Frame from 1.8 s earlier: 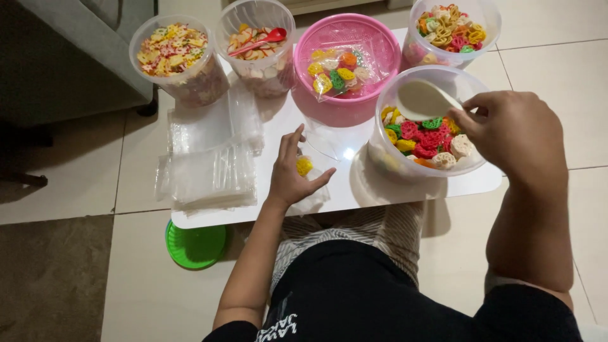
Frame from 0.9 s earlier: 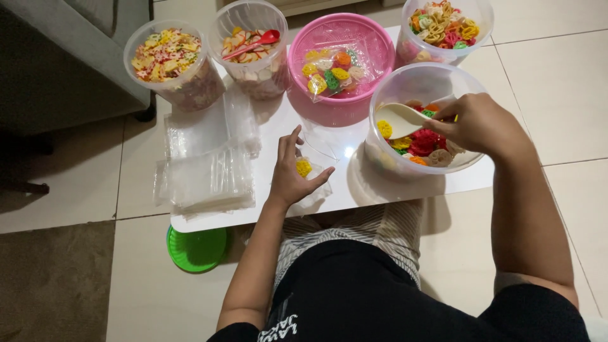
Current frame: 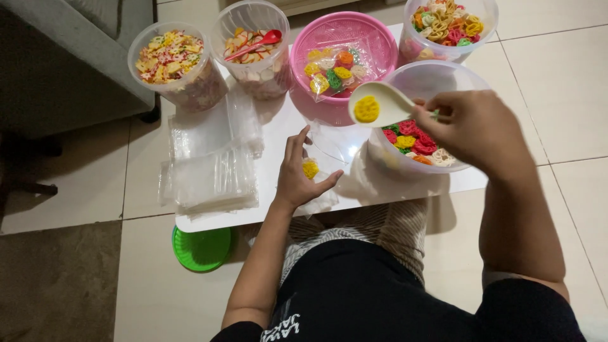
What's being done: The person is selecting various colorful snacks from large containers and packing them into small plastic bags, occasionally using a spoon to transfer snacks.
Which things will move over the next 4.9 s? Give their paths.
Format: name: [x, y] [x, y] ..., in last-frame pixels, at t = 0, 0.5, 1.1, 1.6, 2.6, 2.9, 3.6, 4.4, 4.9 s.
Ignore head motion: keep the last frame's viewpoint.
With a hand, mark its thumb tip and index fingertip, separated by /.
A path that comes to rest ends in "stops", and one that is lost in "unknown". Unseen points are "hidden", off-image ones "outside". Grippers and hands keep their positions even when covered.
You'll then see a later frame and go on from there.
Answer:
white plastic spoon: [409, 108] [440, 89] [427, 125] [431, 114] [437, 134] [424, 132] [427, 131] [409, 114] [419, 95]
yellow round cracker: [367, 109] [308, 171] [310, 170] [310, 171] [316, 176] stops
red round cracker: hidden hidden [392, 138] [388, 118] [325, 162] stops
yellow round cracker: hidden hidden hidden hidden hidden hidden hidden [363, 118] [319, 165]
right hand: [413, 115]/[418, 119] [441, 98]/[457, 99] [428, 128]/[439, 136] [438, 117]/[440, 122] [440, 138]/[453, 144] [430, 133]/[438, 145] [432, 132]/[449, 147] [415, 122]/[418, 122] [420, 105]/[428, 107]

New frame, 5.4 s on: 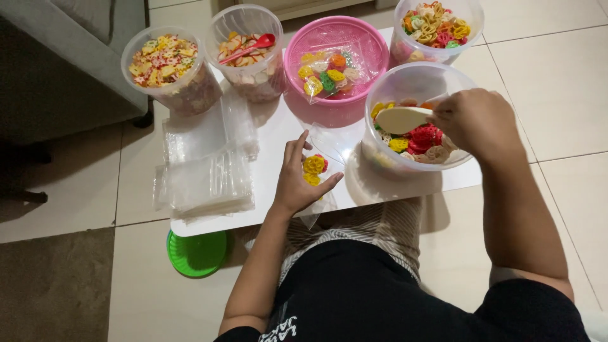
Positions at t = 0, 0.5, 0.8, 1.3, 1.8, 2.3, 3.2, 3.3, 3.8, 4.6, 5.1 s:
white plastic spoon: [426, 116] [422, 122] [421, 124] [417, 128] [430, 119] [390, 127] [458, 105] stops
small clear plastic bag: [319, 173] [320, 173] [319, 172] [321, 172] [321, 172] [330, 171] [318, 168] [318, 167] [311, 162] [305, 150] [305, 156]
large clear tub of colorful round crackers: [422, 120] [422, 120] [422, 120] [422, 120] [422, 120] [422, 120] [423, 118] [427, 118] [455, 109] stops
red round cracker: [323, 164] [325, 164] [324, 164] [325, 163] [325, 164] [334, 166] [313, 161] [312, 160] [307, 154] [292, 141] [290, 149]
yellow round cracker: [313, 165] [315, 165] [314, 164] [315, 164] [314, 165] [325, 168] [314, 170] [314, 170] [308, 164] [300, 146] [301, 151]
yellow round cracker: hidden [394, 142] [390, 143] [387, 139] [394, 127] [349, 146] [323, 156] [323, 154] [316, 147] [298, 129] [299, 138]
left hand: [339, 175]/[308, 131] [341, 176]/[309, 131] [339, 175]/[308, 130] [341, 175]/[310, 129] [340, 177]/[308, 130] [351, 182]/[323, 132] [337, 177]/[305, 133] [337, 177]/[305, 133] [332, 165]/[293, 128] [293, 152]/[299, 144] [311, 166]/[310, 151]
right hand: [431, 118]/[435, 120] [436, 122]/[438, 131] [428, 126]/[439, 138] [424, 129]/[444, 146] [442, 119]/[459, 139] [396, 132]/[426, 147] [378, 157]/[382, 146] [389, 160]/[392, 153] [427, 148]/[431, 121] [298, 178]/[304, 147] [304, 178]/[306, 163]

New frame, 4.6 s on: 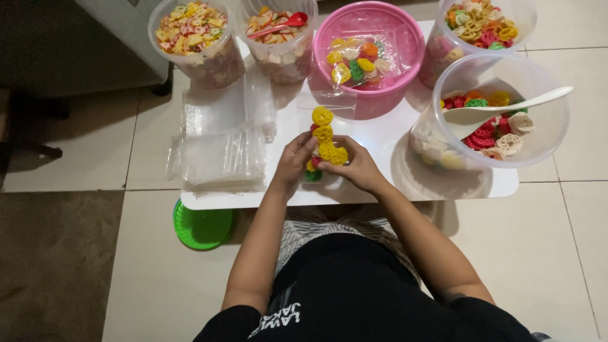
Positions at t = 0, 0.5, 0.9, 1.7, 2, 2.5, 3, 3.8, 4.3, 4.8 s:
red round cracker: [314, 128] [312, 136] [314, 136] [322, 133] [318, 132] [312, 137] [309, 138] [303, 136] [313, 130] [313, 129]
yellow round cracker: [322, 116] [321, 126] [326, 127] [334, 123] [332, 122] [325, 126] [324, 127] [315, 122] [327, 117] [331, 121]
left hand: [315, 139]/[322, 132] [332, 156]/[332, 140] [326, 152]/[330, 142] [331, 164]/[333, 146] [327, 152]/[330, 142] [323, 147]/[326, 137] [316, 141]/[322, 136] [303, 131]/[319, 127] [324, 158]/[329, 137] [325, 157]/[328, 137]
right hand: [316, 166]/[326, 136] [321, 167]/[324, 153] [321, 168]/[325, 160] [330, 146]/[332, 148] [329, 146]/[326, 144] [328, 154]/[327, 146] [329, 150]/[325, 149] [322, 164]/[322, 141] [326, 165]/[328, 151] [322, 161]/[323, 154]

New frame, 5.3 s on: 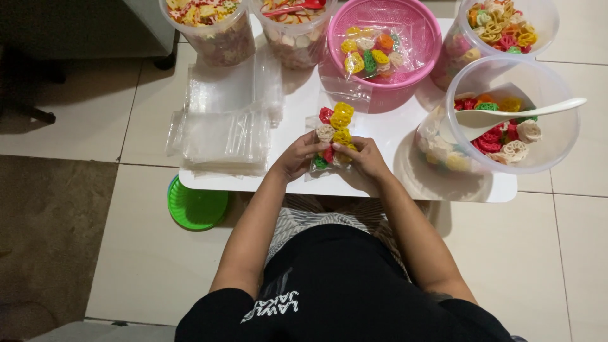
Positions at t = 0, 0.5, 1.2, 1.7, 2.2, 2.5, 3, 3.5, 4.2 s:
small clear plastic bag: [335, 128] [333, 124] [332, 118] [335, 111] [323, 121] [327, 113] [327, 112] [325, 111] [320, 113]
red round cracker: [326, 115] [322, 111] [317, 111] [320, 106] [308, 121] [312, 108] [313, 105] [311, 104] [301, 108]
yellow round cracker: [339, 121] [336, 117] [334, 113] [333, 107] [322, 117] [327, 108] [328, 107] [327, 105] [320, 111]
yellow round cracker: [344, 110] [340, 106] [335, 103] [337, 95] [321, 106] [328, 97] [330, 97] [328, 96] [319, 100]
left hand: [332, 147]/[337, 130] [321, 129]/[329, 123] [332, 145]/[331, 125] [335, 145]/[330, 134] [339, 160]/[337, 133] [330, 142]/[328, 124] [332, 144]/[327, 123] [333, 146]/[327, 123] [336, 149]/[332, 126]
right hand: [327, 148]/[328, 144] [327, 152]/[327, 143] [325, 157]/[332, 135] [338, 143]/[343, 131] [336, 151]/[336, 134] [343, 137]/[339, 127] [335, 152]/[341, 124] [340, 148]/[342, 135] [339, 146]/[340, 138]

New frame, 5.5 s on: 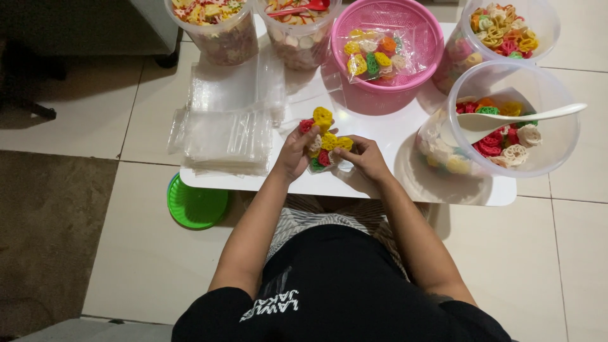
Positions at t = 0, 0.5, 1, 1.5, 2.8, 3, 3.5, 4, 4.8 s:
small clear plastic bag: [323, 134] [320, 136] [327, 132] [322, 134] [336, 121] [336, 119] [336, 120] [336, 120] [349, 115]
red round cracker: [306, 125] [302, 128] [310, 123] [305, 127] [325, 109] [325, 110] [325, 110] [325, 110] [341, 104]
yellow round cracker: [323, 124] [320, 128] [326, 125] [323, 127] [340, 113] [340, 113] [340, 113] [340, 113] [355, 110]
yellow round cracker: [322, 115] [318, 117] [326, 113] [320, 115] [341, 101] [340, 100] [340, 101] [340, 101] [359, 97]
left hand: [322, 126]/[324, 117] [314, 123]/[315, 125] [318, 123]/[319, 122] [323, 124]/[323, 122] [329, 143]/[334, 130] [329, 143]/[333, 130] [331, 147]/[334, 127] [332, 154]/[334, 127] [337, 146]/[334, 132]
right hand: [330, 154]/[331, 144] [332, 148]/[329, 140] [331, 152]/[330, 141] [327, 155]/[326, 143] [342, 137]/[341, 129] [342, 138]/[340, 128] [345, 140]/[343, 131] [347, 136]/[342, 130] [342, 139]/[347, 125]

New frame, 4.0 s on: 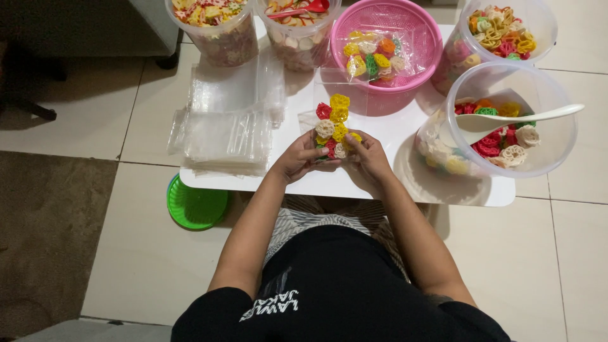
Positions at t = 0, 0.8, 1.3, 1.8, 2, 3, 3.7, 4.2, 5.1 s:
white plastic spoon: [507, 120] [507, 120] [507, 120] [507, 120] [507, 120] [507, 120] [507, 120] [507, 120] [498, 141]
small clear plastic bag: [335, 121] [348, 116] [347, 122] [335, 131] [337, 132] [344, 141] [342, 146] [330, 148] [341, 148]
red round cracker: [324, 111] [340, 105] [337, 111] [325, 119] [325, 122] [336, 131] [336, 143] hidden hidden
yellow round cracker: [339, 114] [354, 111] [352, 116] [339, 126] [340, 130] hidden hidden hidden hidden
yellow round cracker: [339, 102] [358, 98] [355, 103] [342, 113] [343, 118] [355, 127] [352, 137] [336, 145] [346, 148]
left hand: [331, 154]/[333, 128] [336, 147]/[334, 133] [336, 141]/[333, 133] [336, 139]/[334, 133] [335, 144]/[334, 130] [340, 150]/[337, 129] [327, 133]/[333, 134] [345, 162]/[319, 112] [366, 160]/[350, 106]
right hand: [346, 137]/[341, 131] [341, 140]/[346, 126] [341, 147]/[345, 132] [335, 150]/[338, 138] [354, 134]/[354, 122] [340, 126]/[344, 119] [353, 113]/[351, 111] [350, 148]/[376, 117] [479, 140]/[522, 163]

